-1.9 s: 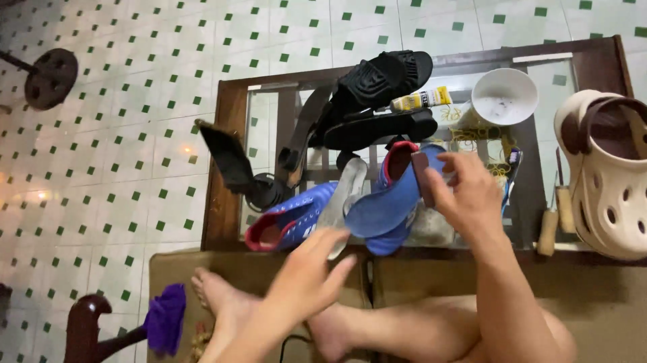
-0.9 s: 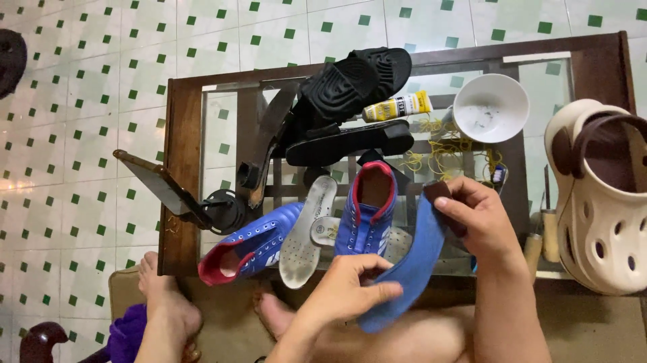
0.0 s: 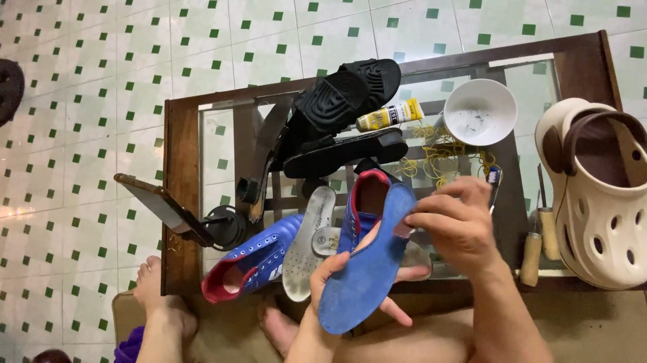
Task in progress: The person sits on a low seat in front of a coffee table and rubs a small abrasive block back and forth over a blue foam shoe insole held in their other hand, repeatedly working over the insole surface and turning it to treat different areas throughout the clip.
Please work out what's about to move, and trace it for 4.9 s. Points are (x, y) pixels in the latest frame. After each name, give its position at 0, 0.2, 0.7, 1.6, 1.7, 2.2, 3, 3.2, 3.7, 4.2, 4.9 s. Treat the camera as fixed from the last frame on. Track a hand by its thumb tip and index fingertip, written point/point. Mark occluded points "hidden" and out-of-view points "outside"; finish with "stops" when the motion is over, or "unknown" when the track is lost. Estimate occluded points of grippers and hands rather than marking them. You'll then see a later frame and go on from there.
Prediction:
blue foam insole: (370, 262) (362, 258) (370, 271) (360, 275) (364, 278) (362, 260) (357, 262) (359, 251) (354, 252) (357, 261) (354, 262)
small brown abrasive block: (405, 226) (369, 274) (395, 229) (380, 260) (399, 229) (349, 305) (372, 253) (355, 286) (368, 269) (395, 220) (370, 260)
left hand: (345, 257)/(397, 215) (346, 248)/(386, 221) (350, 269)/(389, 223) (345, 271)/(388, 230) (345, 273)/(390, 232) (344, 268)/(380, 228) (342, 261)/(373, 218) (341, 256)/(369, 214) (339, 258)/(365, 211) (337, 264)/(365, 219) (338, 268)/(367, 223)
right hand: (412, 220)/(405, 223) (367, 273)/(372, 258) (388, 236)/(385, 237) (372, 267)/(376, 254) (382, 244)/(385, 244) (355, 288)/(355, 287) (366, 260)/(366, 261) (354, 283)/(351, 284) (363, 267)/(366, 266) (389, 223)/(392, 220) (366, 260)/(367, 255)

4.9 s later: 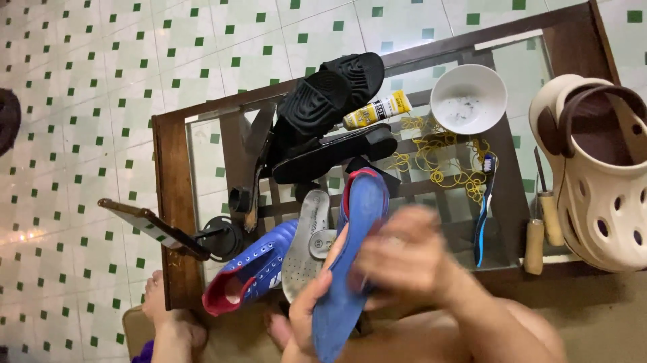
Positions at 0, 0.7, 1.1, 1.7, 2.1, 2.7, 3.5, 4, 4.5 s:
blue foam insole: (346, 267) (351, 270) (349, 270) (344, 270) (343, 270) (355, 272) (349, 266) (352, 270) (406, 265)
small brown abrasive block: (362, 264) (383, 243) (382, 240) (349, 295) (347, 292) (372, 239) (366, 251) (362, 255) (521, 159)
left hand: (328, 276)/(359, 224) (321, 290)/(355, 234) (323, 287)/(356, 234) (325, 289)/(354, 239) (325, 283)/(354, 235) (328, 269)/(361, 225) (323, 262)/(359, 224) (337, 272)/(367, 229) (396, 280)/(403, 231)
right hand: (358, 264)/(359, 259) (372, 249)/(372, 258) (374, 250)/(371, 252) (353, 298)/(349, 297) (348, 297)/(344, 298) (367, 239)/(368, 240) (361, 249)/(358, 250) (368, 252)/(357, 254) (514, 160)/(522, 154)

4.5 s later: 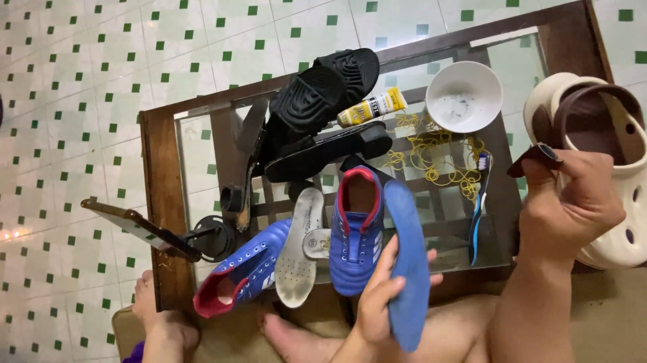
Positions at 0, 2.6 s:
blue foam insole: (409, 264) (423, 228)
left hand: (400, 282)/(407, 232) (164, 275)/(167, 267)

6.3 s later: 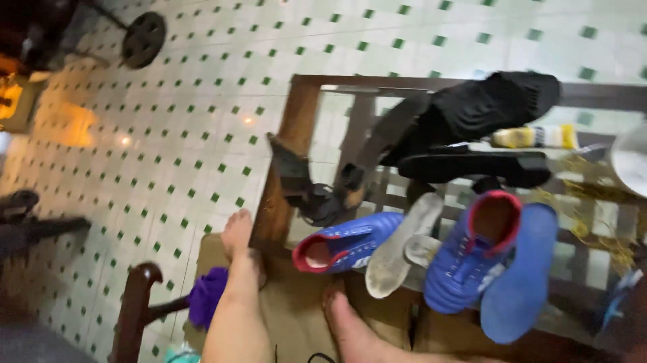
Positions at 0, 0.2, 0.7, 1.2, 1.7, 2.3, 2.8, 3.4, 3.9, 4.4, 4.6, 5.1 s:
blue foam insole: (526, 274) (526, 274) (526, 274) (526, 274) (526, 274) (526, 274) (526, 274) (526, 274) (526, 274) (526, 274) (542, 282) (537, 295)
small brown abrasive block: hidden hidden outside outside (638, 242) (639, 240) (628, 237) (626, 234) (633, 235) outside outside outside
left hand: (246, 221)/(245, 216) (261, 218)/(257, 215) (293, 202)/(286, 206) (271, 205)/(279, 209) (256, 300)/(256, 262) (248, 280)/(246, 276) (247, 281)/(246, 280) (247, 281)/(232, 277) (202, 254)/(193, 242) unknown

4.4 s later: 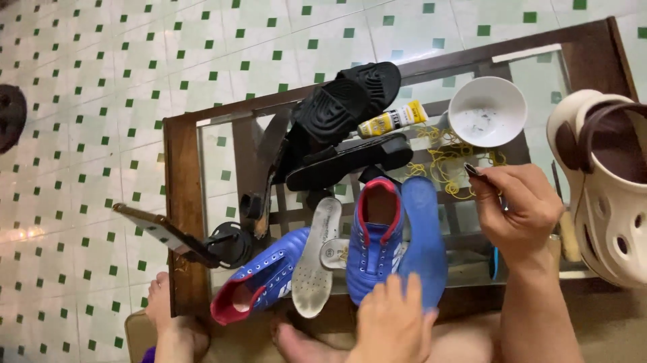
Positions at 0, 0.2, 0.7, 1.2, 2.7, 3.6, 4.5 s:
blue foam insole: (425, 244) (427, 236) (426, 250) (379, 284) (357, 302) (365, 307) (373, 310)
small brown abrasive block: (473, 171) (487, 168) (492, 170) (419, 231) (387, 257) (383, 259) (398, 229)
right hand: (479, 178)/(481, 168) (488, 177)/(494, 166) (491, 181)/(498, 170) (435, 233)/(424, 223) (374, 272)/(379, 255) (377, 257)/(379, 253) (397, 224)/(395, 224)

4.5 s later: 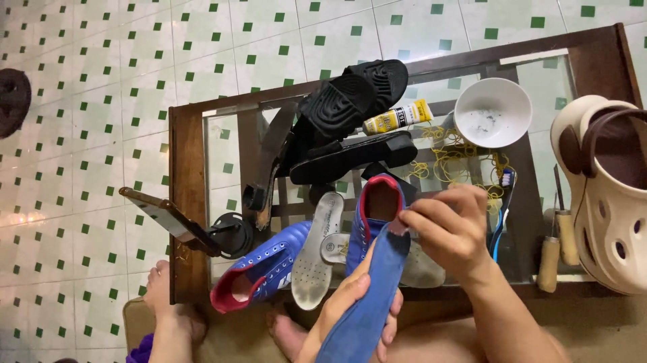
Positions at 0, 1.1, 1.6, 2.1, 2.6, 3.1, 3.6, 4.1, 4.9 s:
blue foam insole: (374, 300) (348, 284) (355, 286) (354, 286) (347, 280) (352, 282) (366, 292) (347, 324) (427, 234)
small brown abrasive block: (400, 224) (364, 287) (380, 256) (372, 277) (352, 339) (370, 273) (414, 226) (374, 263) hidden
left hand: (366, 272)/(387, 232) (348, 265)/(370, 225) (348, 263)/(374, 227) (356, 262)/(376, 222) (346, 257)/(367, 226) (348, 255)/(369, 222) (359, 271)/(382, 237) (335, 316)/(334, 261) (214, 283)/(169, 307)
right hand: (399, 218)/(398, 218) (361, 292)/(357, 292) (369, 262)/(370, 259) (365, 276)/(368, 271) (354, 321)/(351, 317) (366, 275)/(366, 272) (415, 219)/(417, 217) (395, 284)/(392, 283) (439, 235)/(427, 233)

